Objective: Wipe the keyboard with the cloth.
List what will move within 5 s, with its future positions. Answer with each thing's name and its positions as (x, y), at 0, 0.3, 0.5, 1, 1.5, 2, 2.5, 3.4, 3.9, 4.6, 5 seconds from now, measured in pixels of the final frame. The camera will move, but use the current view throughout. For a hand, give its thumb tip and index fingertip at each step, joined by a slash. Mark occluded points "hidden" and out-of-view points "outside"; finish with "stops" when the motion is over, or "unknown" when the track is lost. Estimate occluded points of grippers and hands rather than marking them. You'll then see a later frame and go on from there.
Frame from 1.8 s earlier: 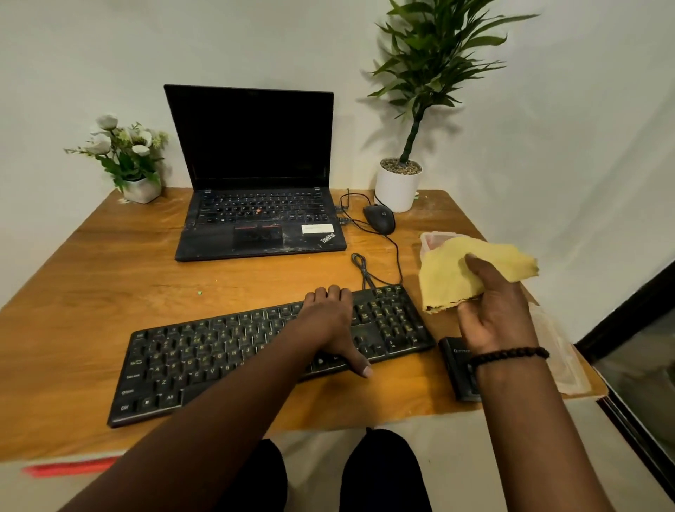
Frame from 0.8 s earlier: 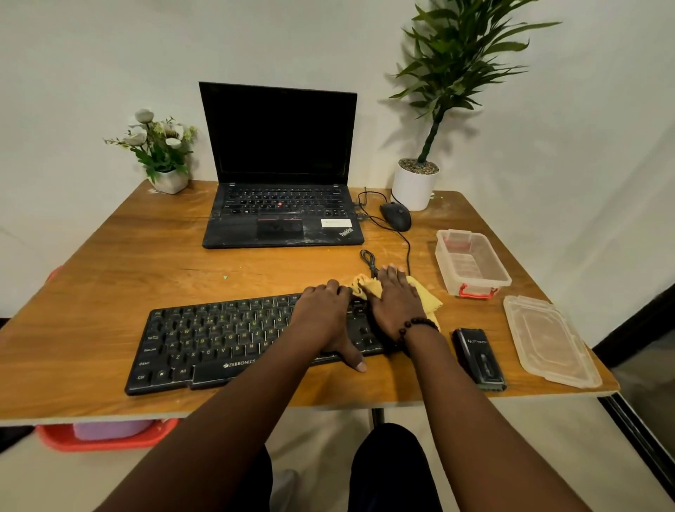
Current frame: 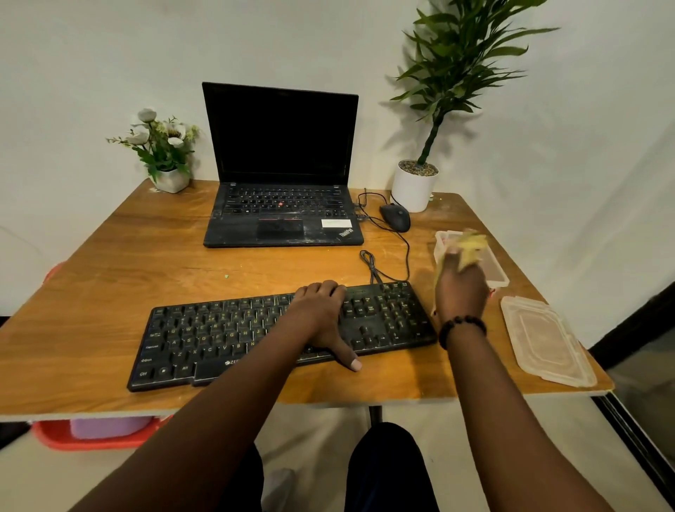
black external keyboard: (287, 333) (287, 333) (287, 333) (287, 333) (287, 333) (287, 333) (287, 333) (290, 334) (315, 332) stops
yellow cloth: (464, 253) (384, 295) (385, 290) (358, 294) (347, 292) (336, 296) (357, 317) (374, 326) (354, 289) (345, 323) (344, 289)
left hand: (360, 363)/(345, 283) (361, 363)/(347, 283) (361, 364)/(345, 283) (346, 366)/(320, 291) (347, 366)/(321, 289) (330, 369)/(303, 293) (330, 372)/(303, 293) (334, 367)/(306, 293) (317, 373)/(299, 292) (318, 370)/(302, 293) (323, 369)/(301, 288)
right hand: (452, 246)/(449, 263) (359, 310)/(358, 283) (377, 306)/(366, 275) (355, 302)/(343, 276) (347, 309)/(330, 285) (335, 313)/(324, 283) (364, 350)/(356, 321) (382, 340)/(376, 320) (340, 297)/(341, 267) (334, 360)/(322, 310) (312, 301)/(311, 273)

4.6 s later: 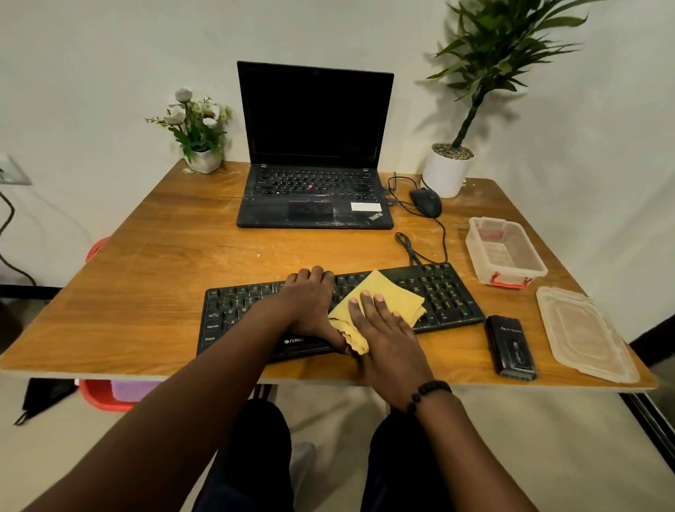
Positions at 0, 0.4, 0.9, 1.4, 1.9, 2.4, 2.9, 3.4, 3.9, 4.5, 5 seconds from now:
black external keyboard: (344, 310) (344, 308) (351, 310) (351, 301) (352, 299) (359, 294) (359, 296) (361, 295) stops
yellow cloth: (377, 305) (375, 271) (381, 305) (460, 283) (376, 319) (378, 302) (342, 295) (364, 291) (361, 273) (351, 268) (340, 270)
left hand: (348, 349)/(333, 274) (353, 349)/(332, 270) (359, 351)/(341, 264) (338, 352)/(325, 260) (328, 354)/(318, 264) (343, 352)/(320, 265) (312, 360)/(298, 269) (313, 359)/(298, 268) (314, 358)/(298, 268) (316, 358)/(298, 269) (316, 356)/(296, 285)
right hand: (365, 341)/(354, 291) (342, 283)/(342, 255) (375, 338)/(351, 294) (467, 276)/(446, 277) (346, 352)/(340, 304) (355, 312)/(354, 284) (314, 321)/(311, 284) (345, 317)/(336, 276) (319, 284)/(325, 256) (370, 276)/(356, 256) (329, 286)/(318, 266)

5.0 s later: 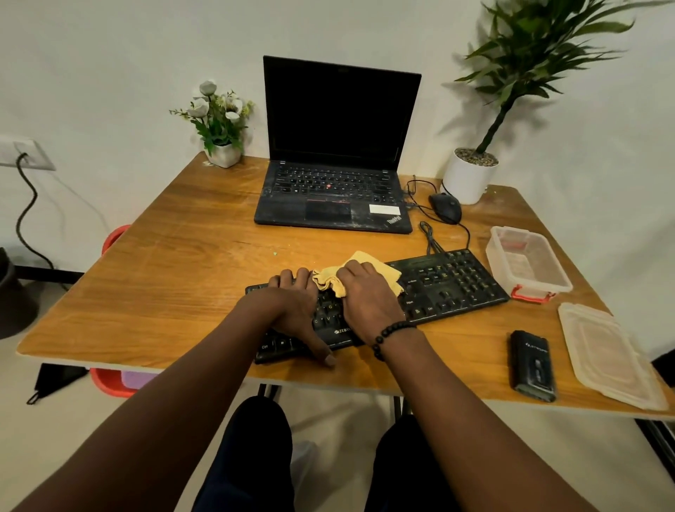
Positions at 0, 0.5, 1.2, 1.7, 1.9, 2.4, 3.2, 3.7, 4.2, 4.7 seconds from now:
yellow cloth: (358, 274) (359, 273) (329, 283) (337, 286) (296, 303) (300, 328) (254, 310) (255, 282) (290, 266) (428, 269)
left hand: (330, 361)/(311, 286) (288, 366)/(277, 274) (293, 361)/(280, 278) (273, 377)/(265, 274) (278, 373)/(261, 269) (268, 368)/(256, 272) (263, 366)/(241, 264) (272, 355)/(240, 253) (279, 335)/(263, 243) (282, 334)/(269, 254)
right hand: (347, 289)/(336, 268) (351, 278)/(358, 255) (326, 303)/(313, 263) (332, 311)/(324, 275) (290, 332)/(274, 286) (310, 366)/(288, 316) (256, 322)/(233, 300) (255, 296)/(238, 263) (315, 273)/(296, 249) (452, 295)/(448, 256)

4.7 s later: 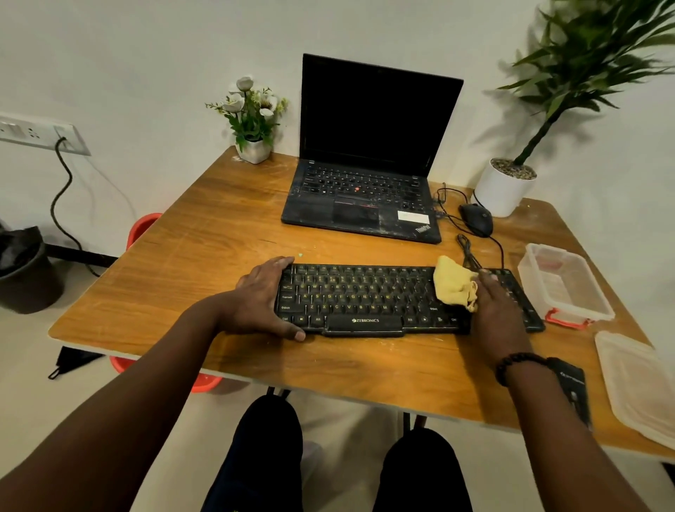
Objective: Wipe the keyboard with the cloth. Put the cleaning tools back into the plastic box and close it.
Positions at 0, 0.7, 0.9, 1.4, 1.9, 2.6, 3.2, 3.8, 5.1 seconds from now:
black external keyboard: (406, 300) (406, 300) (409, 302) (407, 306) (407, 306) (384, 295) (362, 205) (367, 204) (361, 207)
yellow cloth: (456, 283) (339, 325) (420, 330) (484, 375) (476, 378) (476, 378) (476, 378) (476, 378) (495, 342)
left hand: (305, 340)/(295, 256) (308, 339)/(296, 257) (353, 314)/(334, 252) (473, 371)/(467, 343) (424, 310)/(417, 292) (272, 256)/(249, 280) (265, 166)/(257, 193) (267, 173)/(243, 186) (460, 284)/(458, 297)
right hand: (481, 313)/(479, 272) (366, 348)/(351, 313) (447, 332)/(435, 317) (517, 345)/(519, 335) (530, 328)/(541, 321) (512, 291)/(517, 310) (470, 210)/(473, 226) (466, 213)/(470, 232) (542, 327)/(524, 314)

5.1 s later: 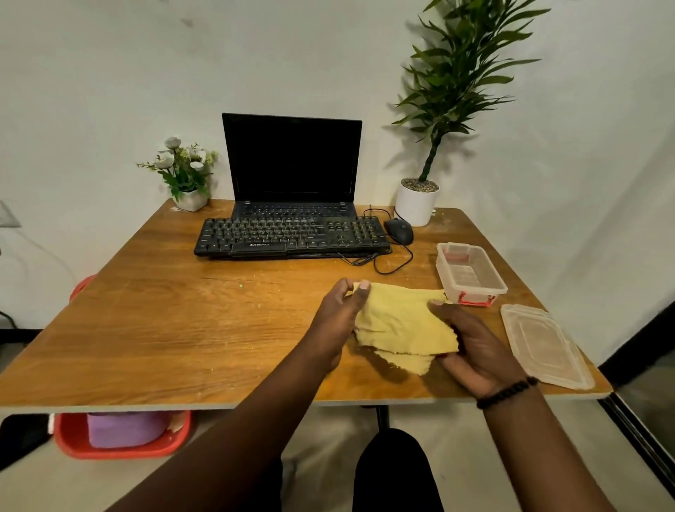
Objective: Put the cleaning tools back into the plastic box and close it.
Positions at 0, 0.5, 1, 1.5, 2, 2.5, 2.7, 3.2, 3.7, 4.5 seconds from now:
yellow cloth: (403, 324) (409, 319) (505, 261) (457, 263) (459, 266) (454, 260) (467, 257) stops
black cleaning kit case: (477, 355) (477, 355) (477, 355) (477, 355) (477, 355) (477, 355) (477, 355) (473, 352) (477, 323) (456, 266)
left hand: (369, 282)/(372, 294) (409, 259)/(399, 263) (428, 267)/(425, 269) (454, 272)/(448, 277) (452, 279)/(450, 276) (451, 277)/(448, 277) (453, 276)/(450, 284) (465, 322)/(455, 325) (468, 297)/(455, 305) (440, 294)/(456, 272)
right hand: (429, 303)/(414, 295) (413, 325)/(404, 302) (506, 261)/(505, 247) (452, 285)/(451, 286) (450, 262)/(450, 278) (455, 282)/(446, 265) (479, 260)/(474, 256) (448, 361)/(485, 352) (457, 335)/(489, 313) (455, 266)/(461, 262)

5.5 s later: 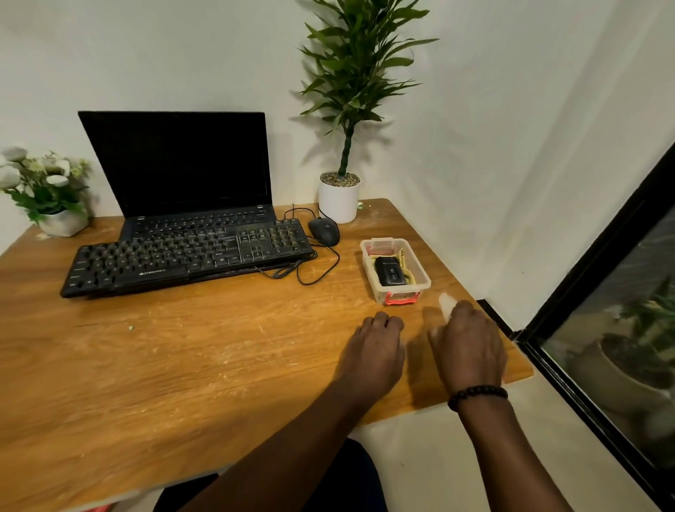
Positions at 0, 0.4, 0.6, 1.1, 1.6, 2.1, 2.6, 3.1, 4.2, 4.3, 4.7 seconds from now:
translucent plastic lid: (451, 311) (430, 275) (403, 267) (391, 267) (381, 267) stops
clear plastic box with red latches: (394, 271) (394, 271) (394, 271) (394, 271) (394, 271) (394, 271) (383, 271) stops
left hand: (402, 337)/(403, 320) (396, 280)/(400, 275) (376, 272)/(372, 259) (383, 276)/(371, 259) (367, 268)/(357, 258) (375, 277)/(369, 259) (377, 285)/(381, 276) (388, 291)/(383, 272) (382, 288)/(378, 282) stops
right hand: (438, 324)/(456, 314) (464, 250)/(455, 245) (439, 254)/(433, 245) (421, 257)/(420, 259) (407, 251)/(407, 252) (429, 269)/(419, 289) (408, 283)/(404, 298) (403, 296)/(422, 285) (377, 241)/(380, 247) (380, 242)/(380, 247) (370, 236)/(373, 238)

